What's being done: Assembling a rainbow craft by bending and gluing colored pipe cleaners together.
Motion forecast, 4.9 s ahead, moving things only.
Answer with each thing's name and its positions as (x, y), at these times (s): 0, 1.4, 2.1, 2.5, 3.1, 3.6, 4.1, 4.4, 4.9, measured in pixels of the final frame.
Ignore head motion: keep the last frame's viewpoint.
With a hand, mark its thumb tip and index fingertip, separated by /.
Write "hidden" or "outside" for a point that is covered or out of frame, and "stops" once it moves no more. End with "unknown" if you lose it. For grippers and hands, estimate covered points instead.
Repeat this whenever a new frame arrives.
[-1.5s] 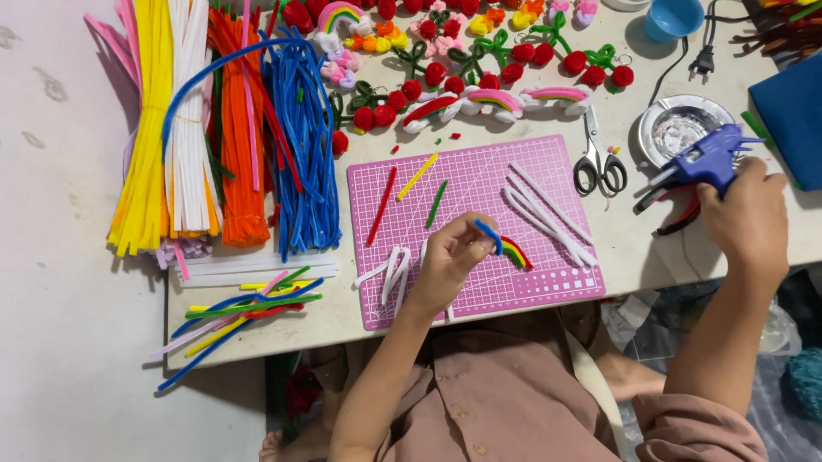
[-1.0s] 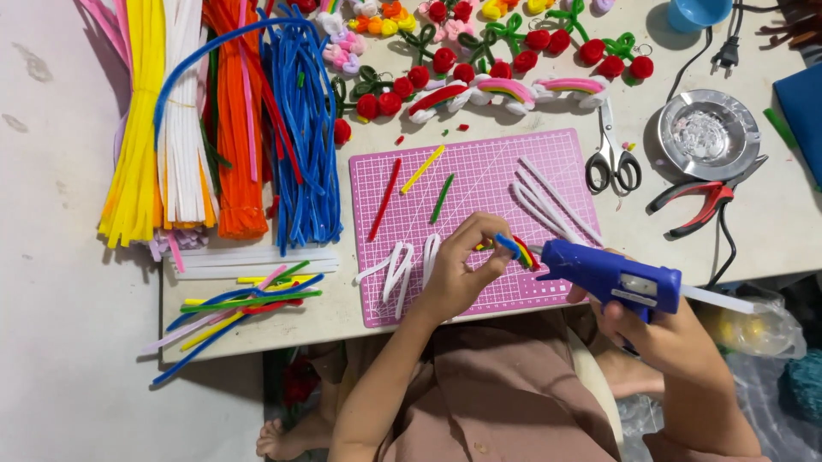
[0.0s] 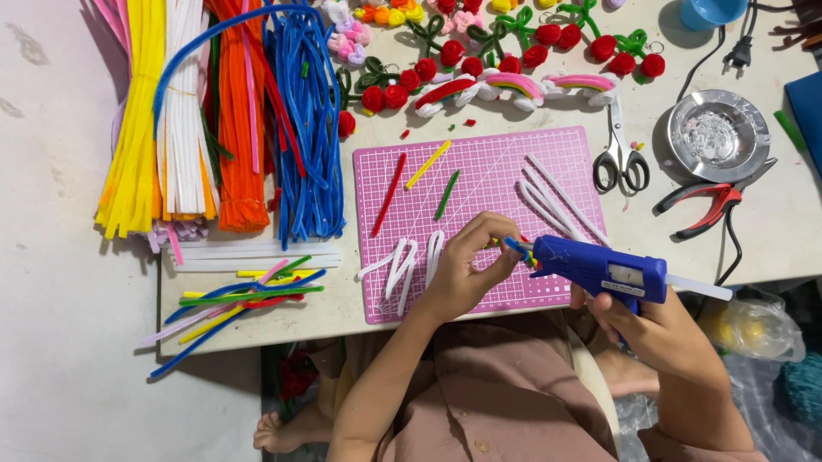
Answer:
blue hot glue gun: (604, 272) (595, 273) (770, 162) (738, 164) stops
short curved blue pipe cleaner: (515, 245) (504, 238) (457, 208) (443, 203) (348, 197) (376, 191) stops
red, yellow and green pipe cleaner rainbow: (529, 254) (529, 254) (529, 254) (529, 254) (504, 252) (505, 253) stops
left hand: (518, 254)/(523, 245) (507, 244)/(509, 241) (460, 217)/(465, 205) (447, 208)/(451, 208) (351, 201)/(360, 198) (378, 198)/(385, 200) (373, 201)/(379, 203) stops
right hand: (598, 296)/(579, 305) (585, 293)/(578, 311) (748, 175)/(790, 163) (564, 230)/(554, 198) (522, 255)/(525, 245) (508, 255)/(513, 247) (511, 250)/(513, 250) (503, 261)/(509, 244) (514, 254)/(513, 257)

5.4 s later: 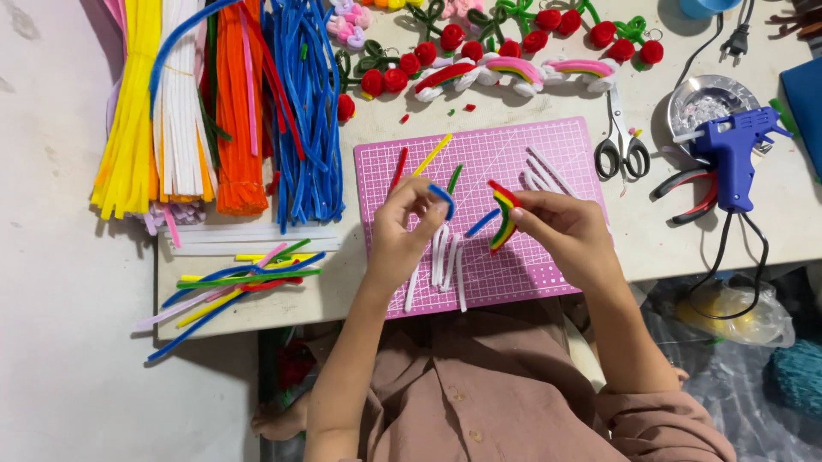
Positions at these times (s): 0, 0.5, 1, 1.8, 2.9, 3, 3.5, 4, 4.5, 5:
short curved blue pipe cleaner: (444, 198) (480, 225) (479, 225) (480, 225) (515, 199) (516, 199) (499, 222) (504, 212) (518, 219) (520, 222)
red, yellow and green pipe cleaner rainbow: (507, 216) (495, 221) (492, 222) (492, 222) (531, 195) (533, 196) (516, 215) (521, 205) (537, 213) (536, 213)
pink gridded cutting mat: (484, 217) (484, 217) (484, 217) (484, 217) (484, 217) (497, 219) (485, 197) stops
left hand: (449, 205)/(446, 207) (481, 233)/(479, 233) (480, 234)/(477, 235) (482, 235)/(480, 237) (516, 288)/(490, 233) (520, 318)/(496, 251) (498, 245)/(482, 198) (486, 215)/(492, 189) (505, 230)/(483, 198) (493, 230)/(486, 221)
right hand: (510, 215)/(504, 200) (507, 222)/(511, 207) (502, 226)/(506, 211) (498, 228)/(501, 214) (528, 199)/(526, 175) (533, 200)/(519, 182) (513, 216)/(520, 202) (516, 213)/(523, 201) (538, 210)/(543, 198) (534, 208)/(533, 197)

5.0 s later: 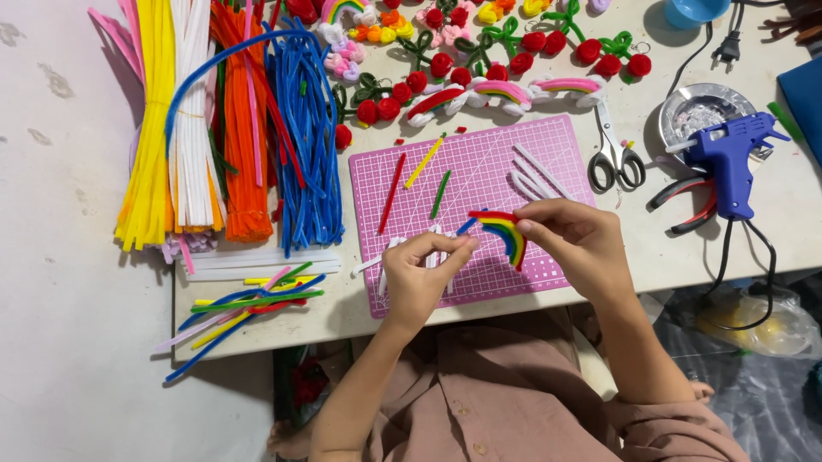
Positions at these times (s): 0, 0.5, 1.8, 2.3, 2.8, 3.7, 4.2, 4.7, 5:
short curved blue pipe cleaner: (505, 239) (511, 237) hidden (504, 243) (511, 203) (477, 157) (484, 155) stops
red, yellow and green pipe cleaner rainbow: (510, 231) (508, 229) (504, 222) (502, 237) (510, 195) (476, 151) (481, 148) stops
short red pipe cleaner: (392, 194) (392, 194) (392, 194) (392, 194) (392, 194) (397, 168) (399, 167) (402, 171) (450, 186)
left hand: (479, 247)/(471, 239) (487, 252)/(493, 221) (505, 264)/(505, 231) (467, 262)/(475, 249) (471, 260)/(471, 258) (405, 195)/(389, 180) (390, 189)/(388, 184) (384, 185)/(382, 184) (433, 192)/(434, 187)
right hand: (518, 224)/(516, 213) (528, 232)/(519, 219) (530, 250)/(509, 221) (515, 230)/(515, 227) (518, 194)/(516, 192) (497, 157)/(496, 144) (498, 148)/(495, 133) (500, 138)/(500, 121) (456, 191)/(446, 172)

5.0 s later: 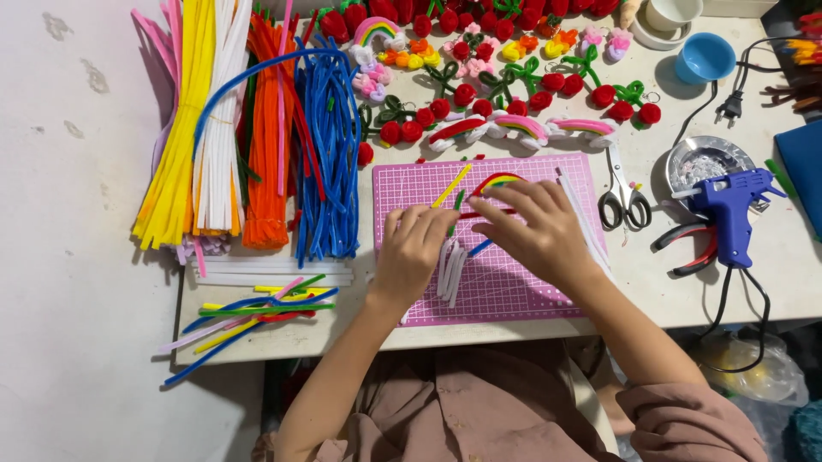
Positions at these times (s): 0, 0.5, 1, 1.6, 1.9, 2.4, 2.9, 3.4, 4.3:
short red pipe cleaner: (473, 216) (497, 233) (508, 234) (507, 247) (512, 254) (510, 252) (525, 252) (541, 260) (517, 266)
left hand: (454, 220)/(456, 215) (478, 240)/(472, 239) (480, 247)/(472, 258) (504, 251)/(487, 226) (502, 251)/(488, 244) (486, 244)/(474, 239) (488, 255)/(479, 259) (488, 251)/(490, 244) (492, 260)/(494, 246)
right hand: (476, 221)/(470, 202) (518, 226)/(518, 228) (534, 239)/(540, 269) (517, 256)/(531, 270) (520, 259)/(534, 283) (522, 261)/(536, 291) (533, 258)/(543, 288) (550, 246)/(565, 255) (707, 224)/(751, 221)

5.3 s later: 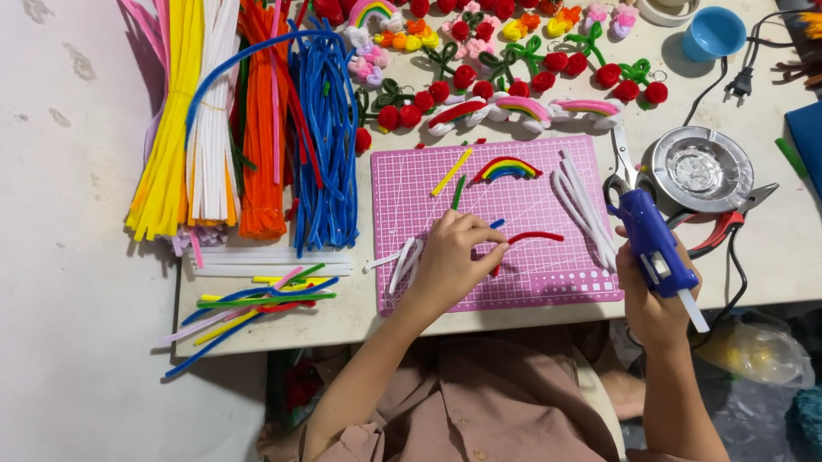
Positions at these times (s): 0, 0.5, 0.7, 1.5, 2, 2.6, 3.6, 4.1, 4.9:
blue hot glue gun: (652, 241) (697, 189) (697, 193) stops
short yellow pipe cleaner: (451, 172) (453, 170) (458, 175) (504, 209) (507, 198) (522, 179) (508, 223) (505, 231) (491, 223)
left hand: (504, 247)/(504, 240) (441, 194)/(433, 174) (432, 190)/(429, 174) (497, 215)/(495, 214) (489, 211)/(481, 219) (488, 211)/(469, 182) (509, 230)/(518, 227) (507, 240)/(512, 233) (494, 239)/(491, 231)
right hand: (626, 249)/(635, 222) (687, 218)/(726, 182) (688, 219)/(729, 181) (511, 207)/(513, 206) (534, 196)/(528, 191) (532, 202)/(536, 220) (529, 235)/(526, 267) (520, 250)/(536, 272) (577, 233)/(562, 243)

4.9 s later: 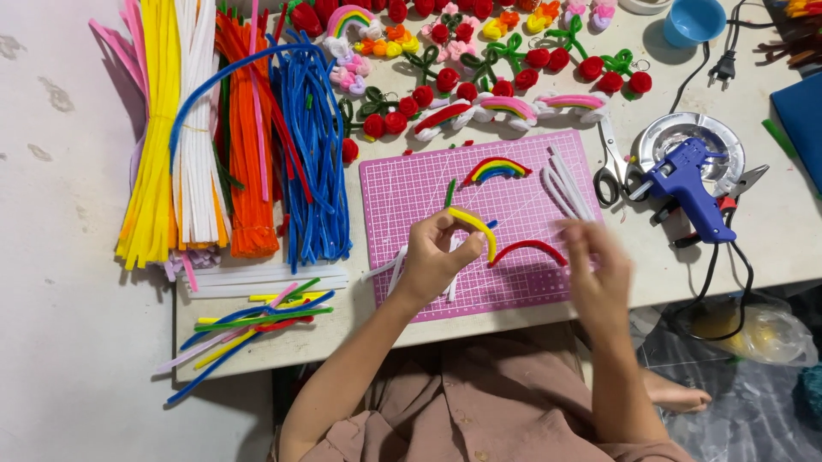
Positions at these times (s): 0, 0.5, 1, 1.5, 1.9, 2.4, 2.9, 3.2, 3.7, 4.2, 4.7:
blue hot glue gun: (690, 186) (734, 163) (570, 266) (564, 264) (564, 261) (568, 257) (574, 252) (572, 250) (566, 250) (559, 251) (577, 249)
short yellow pipe cleaner: (480, 226) (480, 226) (491, 243) (489, 242) (488, 241) (485, 239) (479, 232) (473, 225) (467, 219) (465, 217) (457, 211)
left hand: (486, 241)/(482, 232) (488, 239)/(489, 232) (497, 252)/(492, 241) (499, 250)/(491, 239) (503, 256)/(491, 238) (503, 254)/(492, 237) (488, 242)/(489, 235) (480, 236)/(483, 230) (472, 231)/(473, 218) (469, 227)/(469, 215) (460, 218)/(458, 208)
right hand: (569, 228)/(555, 239) (713, 186)/(748, 173) (586, 287)/(546, 285) (578, 282)/(543, 287) (575, 279)/(547, 287) (578, 274)/(553, 284) (582, 267)/(558, 284) (578, 266)/(558, 283) (572, 264)/(552, 286) (565, 266)/(547, 290) (575, 275)/(574, 265)

